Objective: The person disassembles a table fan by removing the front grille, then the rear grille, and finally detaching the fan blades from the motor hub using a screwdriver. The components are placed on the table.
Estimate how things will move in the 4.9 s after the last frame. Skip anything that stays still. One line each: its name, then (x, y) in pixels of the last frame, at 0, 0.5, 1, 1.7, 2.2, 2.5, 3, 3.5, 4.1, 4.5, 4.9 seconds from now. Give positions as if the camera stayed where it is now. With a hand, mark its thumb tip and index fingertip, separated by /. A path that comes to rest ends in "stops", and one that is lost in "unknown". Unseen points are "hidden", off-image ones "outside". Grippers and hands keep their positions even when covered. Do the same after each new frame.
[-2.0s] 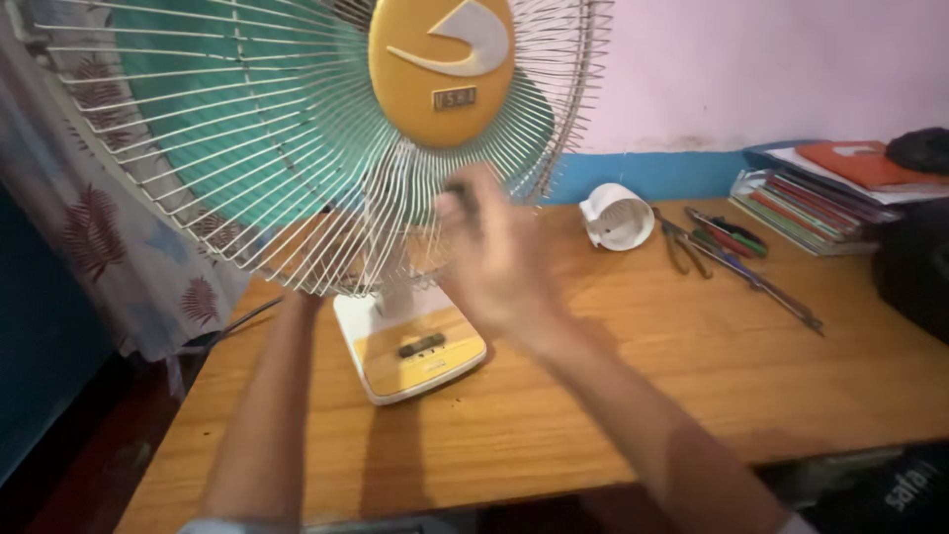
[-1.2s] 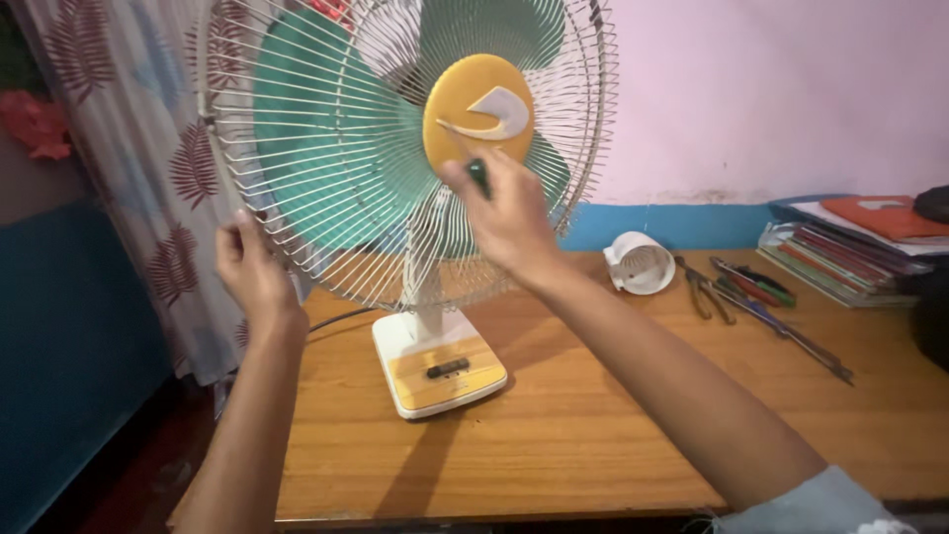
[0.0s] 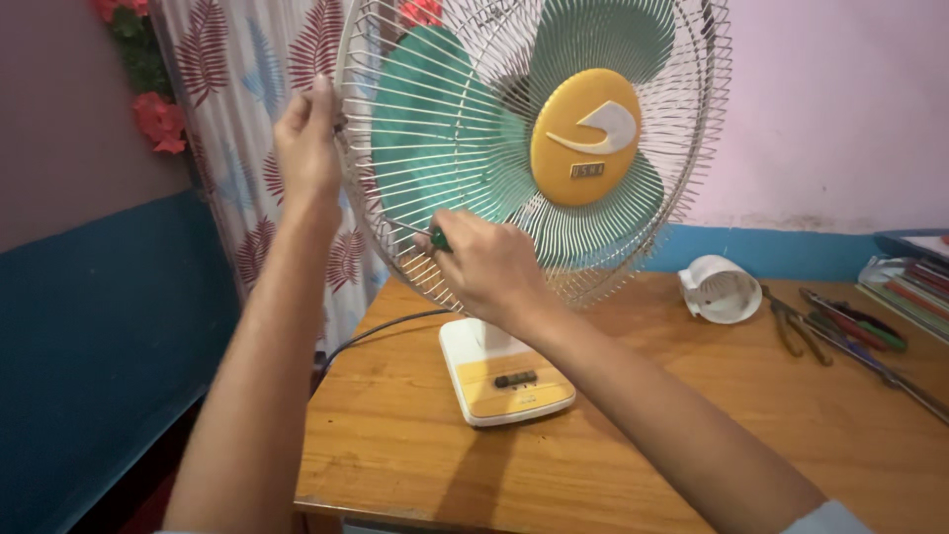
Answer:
table fan with green blades: (519, 171) (510, 177) (519, 177) (505, 178) (516, 170) (508, 166) (502, 172) (512, 181) (524, 183) (536, 187) (517, 191)
front wire grille with yellow badge: (571, 136) (562, 144) (574, 160) (575, 160) (582, 154) (579, 153) (576, 157) (576, 178) (582, 189) (589, 201) (560, 218)
small green-handled screwdriver: (433, 237) (423, 244) (344, 120) (316, 106) (305, 99) (310, 106) (319, 126) (333, 178) (352, 207) (408, 233) (614, 231)
left hand: (319, 75)/(345, 96) (313, 89)/(322, 110) (319, 85)/(335, 121) (323, 102)/(339, 132) (315, 99)/(332, 122) (317, 98)/(332, 126) (309, 107)/(328, 131) (316, 140)/(340, 162) (326, 175)/(338, 181) (337, 201)/(347, 180) (325, 209)/(354, 194)
right hand: (417, 240)/(444, 241) (406, 250)/(434, 249) (351, 126)/(369, 121) (320, 86)/(327, 70) (329, 85)/(329, 68) (322, 90)/(323, 71) (312, 96)/(320, 84) (330, 135)/(330, 129) (334, 157)/(343, 154) (355, 202)/(374, 177) (576, 177)/(577, 161)

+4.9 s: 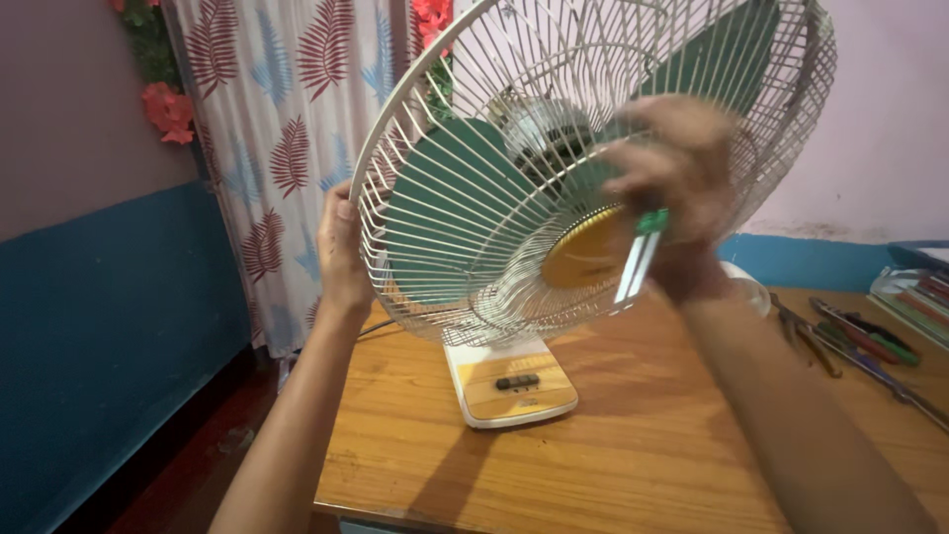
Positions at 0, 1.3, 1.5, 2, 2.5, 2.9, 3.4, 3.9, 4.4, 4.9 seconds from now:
table fan with green blades: (541, 185) (538, 189) (536, 191) (532, 183) (523, 174) (513, 182) (514, 201) (530, 194) (538, 199) (542, 212)
front wire grille with yellow badge: (586, 215) (579, 207) (578, 210) (576, 193) (567, 166) (552, 155) (552, 172) (562, 200) (555, 212) (547, 232)
small green-handled screwdriver: (648, 231) (673, 285) (681, 281) (703, 266) (710, 243) (702, 238) (708, 241) (704, 268) (702, 283) (712, 296)
left hand: (343, 199)/(372, 185) (314, 182)/(360, 185) (310, 180)/(356, 186) (306, 146)/(348, 158) (294, 115)/(344, 134) (287, 102)/(343, 113) (278, 138)/(318, 138) (288, 154)/(332, 159) (291, 198)/(330, 179) (320, 227)/(332, 208)
right hand: (610, 173)/(611, 156) (682, 255)/(664, 248) (690, 251)/(670, 246) (683, 269)/(680, 251) (692, 236)/(673, 229) (679, 236)/(659, 232) (691, 237)/(678, 226) (690, 256)/(677, 243) (689, 265)/(671, 259) (684, 270)/(668, 253)

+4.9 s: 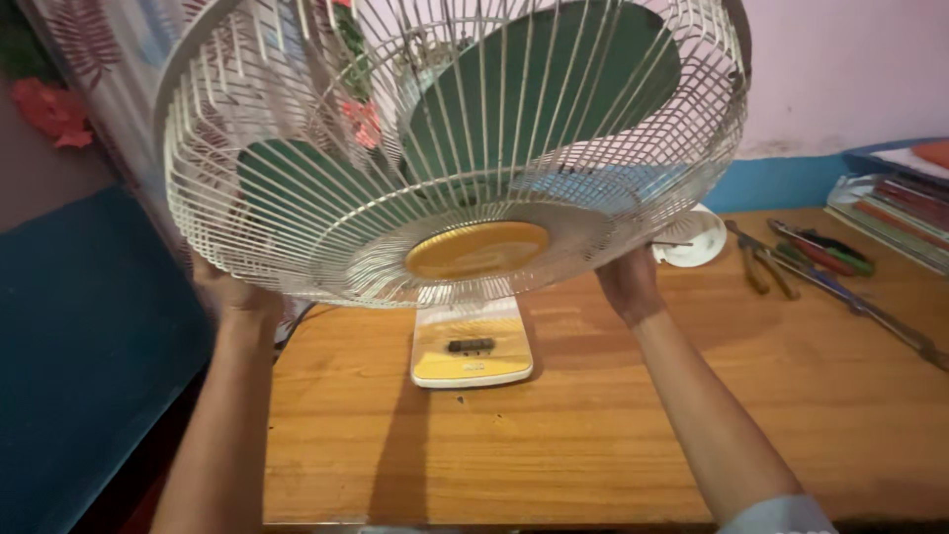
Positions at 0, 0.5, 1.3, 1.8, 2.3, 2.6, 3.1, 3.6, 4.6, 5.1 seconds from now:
table fan with green blades: (460, 178) (471, 180) (472, 173) (482, 188) (479, 234) (479, 234) (479, 234) (479, 234) (479, 234) (462, 194)
front wire grille with yellow badge: (469, 200) (482, 206) (483, 191) (508, 197) (491, 215) (491, 215) (491, 215) (491, 215) (491, 215) (480, 211)
small green-handled screwdriver: (660, 243) (669, 244) (681, 244) (538, 363) (683, 331) (762, 332) (822, 316) (788, 308) stops
left hand: (209, 229)/(222, 203) (240, 248)/(262, 218) (304, 276)/(327, 266) (321, 288)/(330, 273) (416, 362)/(425, 361) (621, 375)/(621, 360) (625, 355)/(617, 336) (608, 341)/(606, 338) (385, 318)/(387, 307) (403, 293)/(404, 279)
right hand: (628, 220)/(611, 203) (619, 224)/(603, 225) (680, 240)/(673, 242) (538, 366)/(544, 360) (680, 338)/(691, 332) (761, 341)/(762, 330) (811, 348)/(813, 327) (756, 356)/(753, 339) (529, 342)/(533, 336) (432, 354)/(443, 340)

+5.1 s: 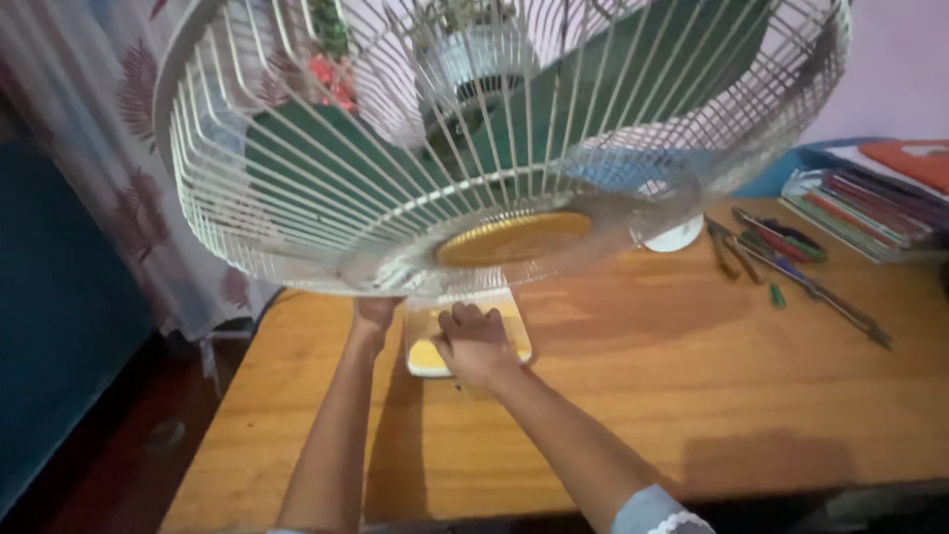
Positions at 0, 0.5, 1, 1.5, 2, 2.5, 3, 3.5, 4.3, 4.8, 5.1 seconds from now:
table fan with green blades: (474, 171) (484, 174) (477, 185) (481, 186) (479, 184) (489, 190) (486, 189) (478, 184) (470, 168) stops
left hand: (398, 277)/(398, 263) (388, 272)/(404, 267) (378, 282)/(388, 271) (406, 298)/(406, 276) (396, 285)/(402, 273) (332, 269)/(355, 252) (341, 286)/(355, 272) (194, 228)/(215, 208) (107, 132)/(155, 122) (121, 136)/(164, 132) (122, 134)/(162, 131)
right hand: (436, 342)/(446, 328) (443, 340)/(454, 326) (441, 343)/(453, 332) (444, 344)/(455, 331) (445, 338)/(457, 329) (589, 276)/(550, 260) (493, 282)/(462, 270) (811, 109)/(772, 98) (746, 46)/(729, 53) (754, 13)/(750, 75) (740, 32)/(728, 73)

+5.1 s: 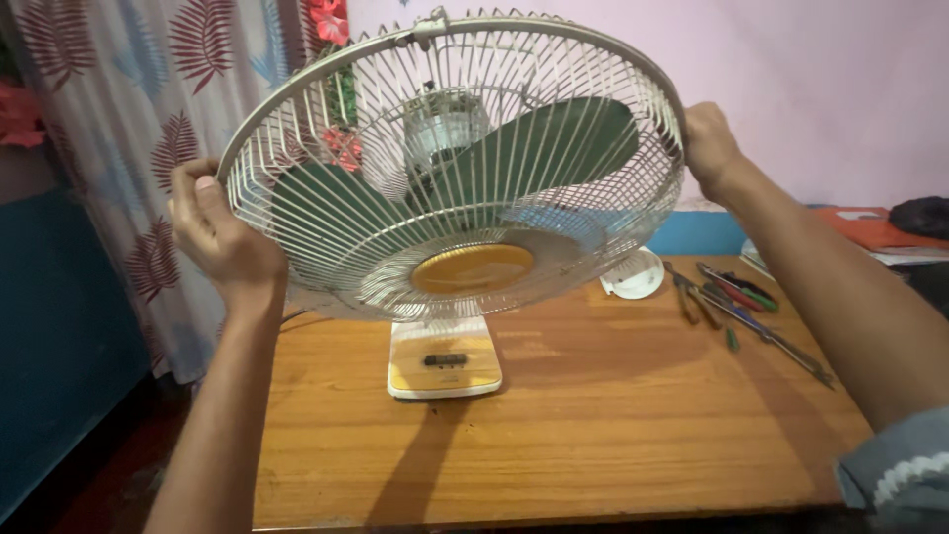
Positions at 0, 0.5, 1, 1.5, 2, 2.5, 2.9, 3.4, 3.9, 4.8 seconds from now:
left hand: (204, 177)/(227, 176) (204, 179)/(225, 178) (209, 180)/(233, 178) (208, 182)/(236, 177) (202, 184)/(233, 178) (217, 181)/(238, 181) (222, 182)/(236, 182) stops
right hand: (663, 115)/(659, 144) (653, 112)/(646, 144) (671, 103)/(675, 157) (678, 126)/(650, 140) (681, 120)/(661, 135) (693, 112)/(683, 128) (687, 112)/(707, 136) (417, 1)/(481, 26) (385, 39)/(467, 43) (445, 97)/(511, 65)

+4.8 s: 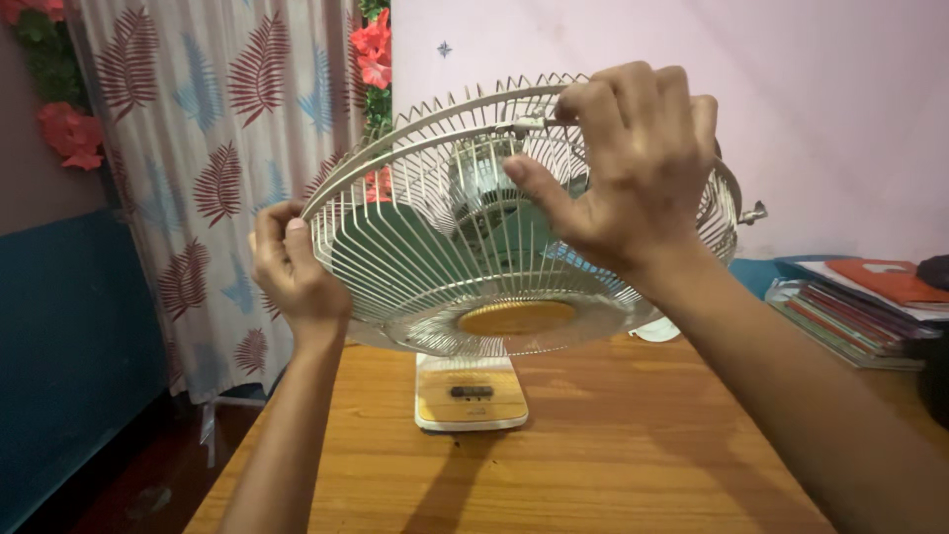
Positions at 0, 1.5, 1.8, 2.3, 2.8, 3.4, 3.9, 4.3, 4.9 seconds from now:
table fan with green blades: (497, 252) (500, 247) (501, 250) (497, 251) (509, 254) (508, 254) (503, 243) (503, 246) (516, 251)
front wire grille with yellow badge: (516, 267) (521, 268) (522, 264) (524, 264) (524, 270) (525, 273) (529, 257) (579, 261) (597, 263)
left hand: (295, 222)/(308, 214) (290, 222)/(306, 226) (301, 223)/(320, 224) (304, 229)/(327, 227) (303, 256)/(314, 268) (295, 250)/(296, 292) (290, 249)/(296, 299) (421, 277)/(399, 315) (498, 364)/(431, 291)
right hand: (517, 158)/(576, 129) (522, 149)/(581, 149) (489, 111)/(556, 134) (498, 121)/(551, 145) (517, 134)/(561, 144) (518, 136)/(549, 130) unknown

